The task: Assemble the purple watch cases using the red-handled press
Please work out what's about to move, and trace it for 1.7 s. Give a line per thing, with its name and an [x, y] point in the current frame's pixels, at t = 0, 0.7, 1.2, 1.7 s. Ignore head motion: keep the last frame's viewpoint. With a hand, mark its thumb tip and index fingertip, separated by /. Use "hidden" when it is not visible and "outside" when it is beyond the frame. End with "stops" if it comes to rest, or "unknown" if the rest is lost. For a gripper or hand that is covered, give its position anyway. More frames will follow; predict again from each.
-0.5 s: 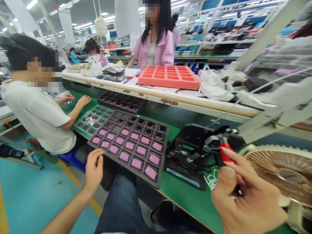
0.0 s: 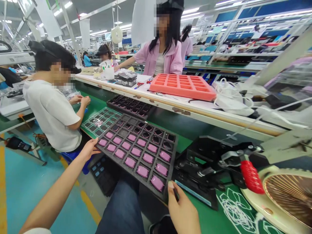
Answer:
black foam tray of purple watch cases: [137, 150] [132, 150] [131, 158] [126, 136]
black tweezers: [176, 194] [168, 183] [174, 202] [164, 166]
purple watch case: [132, 137] [128, 139] [125, 144] [122, 127]
left hand: [99, 138]/[99, 142] [94, 142]/[96, 141] [88, 147]/[90, 144] [84, 128]/[86, 127]
right hand: [170, 184]/[171, 183] [159, 174]/[156, 173] [160, 188]/[163, 178] [153, 156]/[154, 150]

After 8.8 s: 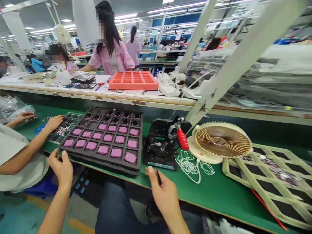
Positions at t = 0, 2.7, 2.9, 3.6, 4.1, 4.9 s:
black tweezers: [158, 177] hidden [172, 203] [174, 213] [175, 219] [241, 189]
purple watch case: hidden [85, 125] [127, 168] [144, 185] [149, 188] [159, 195]
left hand: [67, 152]/[60, 149] [87, 121]/[90, 119] [128, 163]/[130, 154] [152, 183]/[151, 178] [156, 189]/[154, 180] [159, 188]/[161, 183]

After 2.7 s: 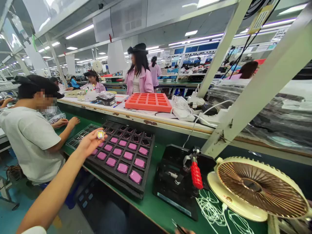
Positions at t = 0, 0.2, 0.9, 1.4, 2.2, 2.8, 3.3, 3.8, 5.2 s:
purple watch case: [100, 135] [130, 183] [144, 207] [148, 213] [161, 228] outside outside [161, 217] outside
left hand: [102, 131]/[105, 130] [131, 177]/[134, 170] [152, 207]/[153, 203] [156, 215]/[156, 206] [161, 219]/[166, 216] outside/[158, 232] outside [157, 209]/[157, 200] outside

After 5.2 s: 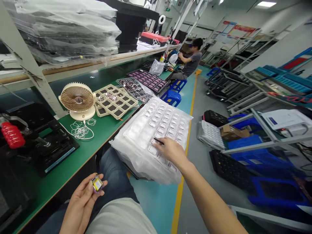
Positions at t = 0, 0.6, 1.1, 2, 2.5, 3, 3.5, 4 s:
black tweezers: [159, 141] [160, 139] [146, 153] [67, 183] [76, 200] [72, 210] [75, 194] [75, 152]
purple watch case: [97, 184] [99, 184] [84, 191] [44, 208] [43, 207] [45, 202] [58, 192] [64, 172]
purple watch back cover: hidden hidden hidden [58, 186] [46, 204] [46, 201] [59, 190] [64, 172]
right hand: [157, 142]/[158, 140] [155, 142]/[157, 138] [133, 150]/[135, 152] [61, 194]/[59, 186] [58, 203]/[42, 206] [63, 199]/[44, 203] [62, 194]/[70, 194] [61, 155]/[71, 160]

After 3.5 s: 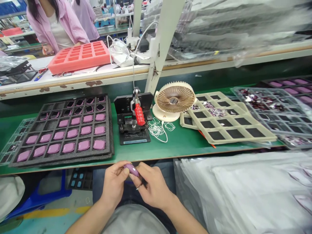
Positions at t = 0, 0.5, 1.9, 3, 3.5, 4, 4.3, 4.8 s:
red-handled press lever: [139, 115] [139, 115] [139, 115] [139, 115] [130, 74] [136, 115] stops
black tweezers: [141, 185] [157, 151] [150, 138] hidden [132, 61] [147, 141] [152, 146] [158, 151]
purple watch case: hidden hidden [146, 133] [48, 126] [51, 126] stops
purple watch case: [131, 170] [138, 158] hidden hidden [132, 130] hidden hidden hidden
purple watch back cover: [132, 169] [138, 157] hidden hidden [132, 129] hidden hidden hidden
left hand: [129, 168]/[129, 163] [133, 158]/[141, 152] [130, 138]/[135, 132] unknown
right hand: [134, 175]/[137, 180] [147, 146]/[148, 153] [147, 136]/[144, 128] [41, 128]/[48, 126] [124, 63]/[132, 72] [138, 128]/[134, 121] [156, 135]/[151, 130] [173, 144]/[154, 147]

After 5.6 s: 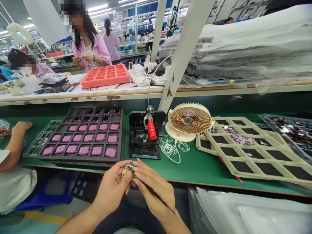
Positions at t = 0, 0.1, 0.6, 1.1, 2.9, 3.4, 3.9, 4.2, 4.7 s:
black tweezers: [155, 194] [156, 195] [157, 200] [181, 193] hidden [265, 123] [217, 161] [181, 189] [160, 192]
purple watch case: [128, 171] [129, 171] [131, 172] [139, 173] hidden hidden hidden [149, 172] [146, 170]
left hand: [134, 169]/[134, 163] [135, 169]/[135, 164] [137, 171]/[136, 165] [138, 169]/[141, 163] unknown
right hand: [138, 180]/[135, 174] [138, 180]/[134, 175] [141, 184]/[137, 179] [166, 174]/[167, 169] [234, 133]/[243, 132] [248, 130]/[258, 129] [184, 164]/[178, 160] [162, 179]/[158, 174] [149, 181]/[147, 177]

